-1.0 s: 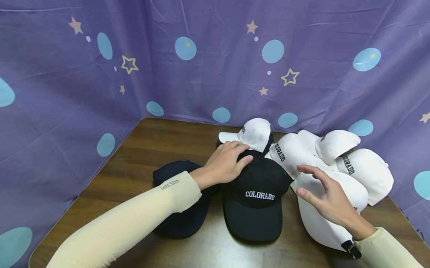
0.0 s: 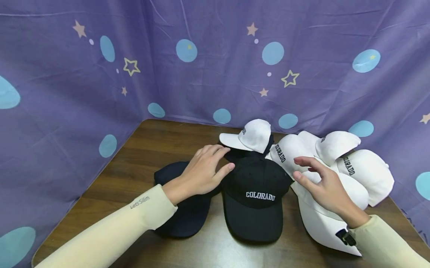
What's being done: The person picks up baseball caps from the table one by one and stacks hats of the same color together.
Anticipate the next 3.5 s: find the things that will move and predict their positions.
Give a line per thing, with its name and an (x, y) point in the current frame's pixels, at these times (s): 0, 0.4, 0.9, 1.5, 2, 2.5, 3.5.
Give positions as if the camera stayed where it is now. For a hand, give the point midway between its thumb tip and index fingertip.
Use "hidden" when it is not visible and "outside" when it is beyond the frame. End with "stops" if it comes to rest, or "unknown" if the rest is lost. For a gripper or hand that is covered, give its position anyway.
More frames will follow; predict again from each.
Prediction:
left hand: (227, 157) (220, 161) (216, 163) (215, 166) unknown
right hand: (289, 167) (287, 162) (282, 149) (273, 133) (264, 130) (259, 135) (254, 128)

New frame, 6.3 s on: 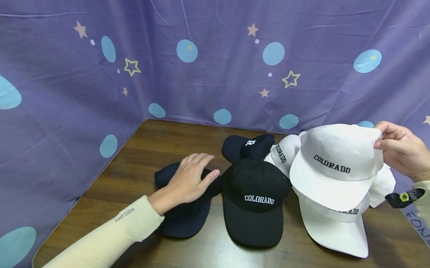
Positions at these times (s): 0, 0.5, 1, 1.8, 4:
white Colorado cap: (336, 164) (341, 179) (345, 194) (340, 205) (338, 210)

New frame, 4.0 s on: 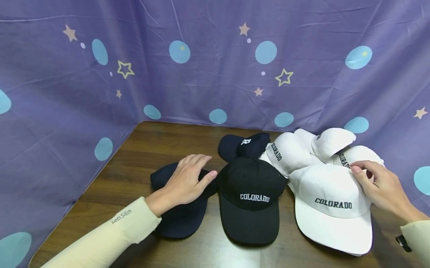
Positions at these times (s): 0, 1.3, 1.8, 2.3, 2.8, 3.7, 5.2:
right hand: (347, 167) (330, 197) (333, 198) (337, 193) (329, 177) (305, 146) (297, 142)

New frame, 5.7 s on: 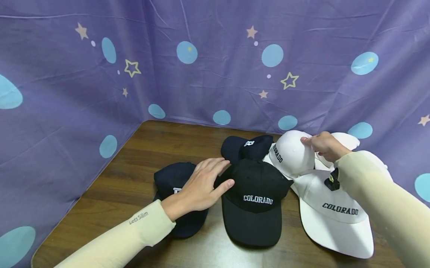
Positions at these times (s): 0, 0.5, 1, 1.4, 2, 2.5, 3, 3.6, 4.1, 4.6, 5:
white Colorado cap: (291, 153) (298, 144) (311, 130) (322, 134) (337, 160) (345, 178) (354, 194) (345, 211) (341, 212) (340, 210) (338, 209)
right hand: (301, 141) (304, 122) (324, 105) (338, 105) (346, 125) (353, 143) (360, 155) (350, 172) (337, 173) (333, 171) (338, 170)

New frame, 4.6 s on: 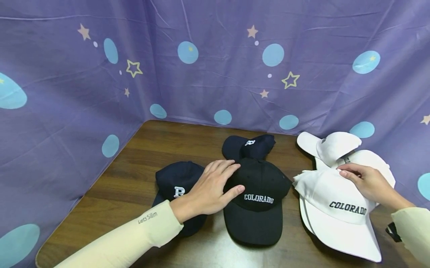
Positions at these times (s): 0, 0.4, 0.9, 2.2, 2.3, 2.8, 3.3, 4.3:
white Colorado cap: (340, 209) (338, 208) (339, 208) (331, 216) stops
left hand: (237, 176) (237, 176) (236, 175) (230, 174) (229, 174) (225, 172) (221, 171) (216, 172)
right hand: (334, 170) (339, 169) (342, 169) (319, 155) (315, 154) (293, 148) (280, 142) (265, 146)

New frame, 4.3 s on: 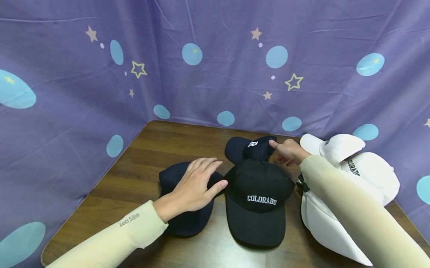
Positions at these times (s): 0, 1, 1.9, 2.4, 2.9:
navy cap with letter R: (251, 149) (258, 147) (266, 127) (262, 125) hidden
left hand: (220, 173) (217, 171) (207, 164) (201, 161) unknown
right hand: (268, 147) (266, 136) (267, 108) (265, 98) unknown

